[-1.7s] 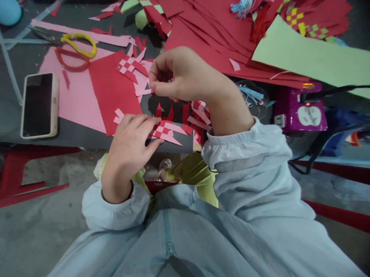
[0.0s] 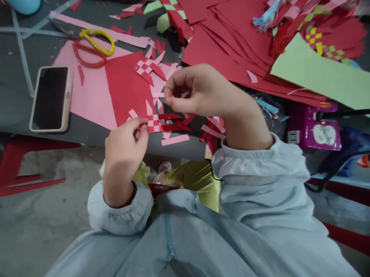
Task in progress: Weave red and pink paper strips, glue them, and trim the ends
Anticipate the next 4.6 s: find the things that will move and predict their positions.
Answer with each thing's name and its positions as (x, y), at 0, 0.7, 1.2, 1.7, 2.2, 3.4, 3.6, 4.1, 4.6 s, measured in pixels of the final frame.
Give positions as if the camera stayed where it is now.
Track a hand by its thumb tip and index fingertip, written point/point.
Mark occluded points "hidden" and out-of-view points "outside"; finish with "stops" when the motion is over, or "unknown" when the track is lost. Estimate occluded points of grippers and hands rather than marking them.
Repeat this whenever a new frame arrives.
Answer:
left hand: (145, 128)/(148, 124) (131, 127)/(134, 124) (132, 128)/(132, 121) (134, 127)/(134, 120) (143, 125)/(142, 118) (138, 125)/(136, 118) (141, 128)/(140, 117) (151, 128)/(150, 118) (149, 129)/(146, 118)
right hand: (167, 106)/(172, 104) (161, 129)/(162, 132) (161, 130)/(160, 132) (160, 129)/(160, 133) (154, 127)/(160, 134) (163, 125)/(153, 133) (163, 106)/(147, 107) (165, 96)/(161, 101) (158, 108)/(156, 114)

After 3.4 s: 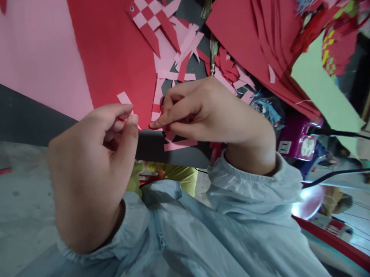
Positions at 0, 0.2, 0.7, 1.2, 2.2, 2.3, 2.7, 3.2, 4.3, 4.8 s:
red and pink woven paper fish: (158, 114) (158, 114) (158, 114) (154, 116) (163, 99) (165, 98) (151, 89) (158, 91) (161, 96) (161, 86)
tiny googly eye: (152, 125) (155, 125) (155, 125) (155, 121) (153, 110) (156, 109) hidden hidden hidden (146, 101)
left hand: (134, 123)/(129, 108) (137, 126)/(134, 107) (150, 126)/(150, 110) (146, 126)/(142, 108) (153, 115)/(141, 103) (149, 114)/(144, 113) (132, 107)/(131, 112) (130, 111)/(131, 118) (133, 112)/(134, 117) (143, 114)/(131, 105)
right hand: (167, 123)/(152, 132) (178, 96)/(152, 94) (176, 78)/(167, 85) (162, 96)/(157, 103) (159, 64)/(168, 83) (158, 61)/(167, 81) unknown

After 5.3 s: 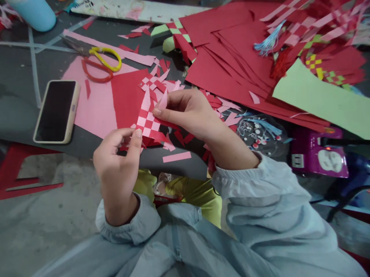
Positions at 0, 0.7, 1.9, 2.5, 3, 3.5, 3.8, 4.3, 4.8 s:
red and pink woven paper fish: (148, 123) (144, 124) (172, 160) stops
blue hot glue gun: (354, 177) (354, 177) (354, 177) (354, 177) (354, 177) (366, 163) outside hidden hidden
left hand: (137, 132)/(137, 134) (133, 132)/(135, 137) (144, 128)/(136, 152) (157, 126)/(150, 151) (160, 124)/(155, 148) (207, 158)/(188, 175) (215, 157)/(195, 177) (218, 169)/(194, 184) (195, 175)/(175, 194)

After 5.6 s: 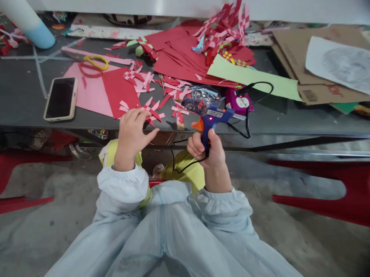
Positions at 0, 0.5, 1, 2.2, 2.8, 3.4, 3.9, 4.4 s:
blue hot glue gun: (209, 118) (197, 128) (187, 130) (175, 132) (174, 132) (177, 132) (172, 129) (177, 131)
left hand: (155, 129)/(152, 118) (156, 126)/(154, 126) (149, 116)/(148, 121) (148, 114)/(148, 120) stops
right hand: (211, 128)/(193, 131) (199, 138)/(182, 138) (187, 142)/(176, 146) (174, 146)/(176, 153) (173, 145)/(171, 149) (176, 145)/(174, 150) (172, 142)/(172, 146) (176, 145)/(175, 149)

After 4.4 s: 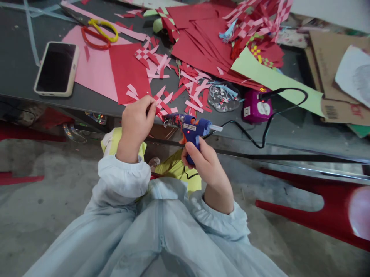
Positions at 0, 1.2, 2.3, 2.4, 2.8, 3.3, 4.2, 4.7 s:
blue hot glue gun: (190, 129) (194, 133) (205, 130) (212, 130) (220, 131) (223, 132) (225, 134) (223, 136)
left hand: (158, 102)/(155, 111) (157, 103)/(155, 111) (155, 100)/(155, 111) (156, 103)/(156, 112) (151, 117)/(159, 116) (152, 120)/(159, 117) (151, 124)/(160, 122) (148, 122)/(160, 117)
right hand: (185, 143)/(182, 148) (189, 147)/(185, 151) (199, 145)/(191, 147) (204, 144)/(194, 146) (214, 145)/(202, 148) (216, 145)/(203, 148) (217, 146)/(206, 152) (218, 148)/(203, 149)

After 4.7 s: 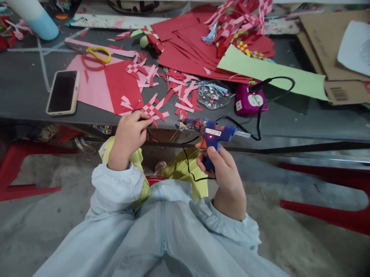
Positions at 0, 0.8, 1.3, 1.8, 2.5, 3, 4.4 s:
blue hot glue gun: (213, 133) (214, 133) (214, 134) (211, 133) (188, 124) (189, 124) (185, 121)
left hand: (143, 128)/(154, 122) (139, 119)/(151, 118) (164, 124)/(159, 114) (161, 111)/(157, 113) (156, 105)/(154, 112) stops
right hand: (207, 146)/(197, 148) (208, 146)/(197, 149) (210, 147)/(198, 150) (207, 147)/(196, 150) (184, 136)/(180, 142) (184, 137)/(184, 147) (181, 133)/(180, 141)

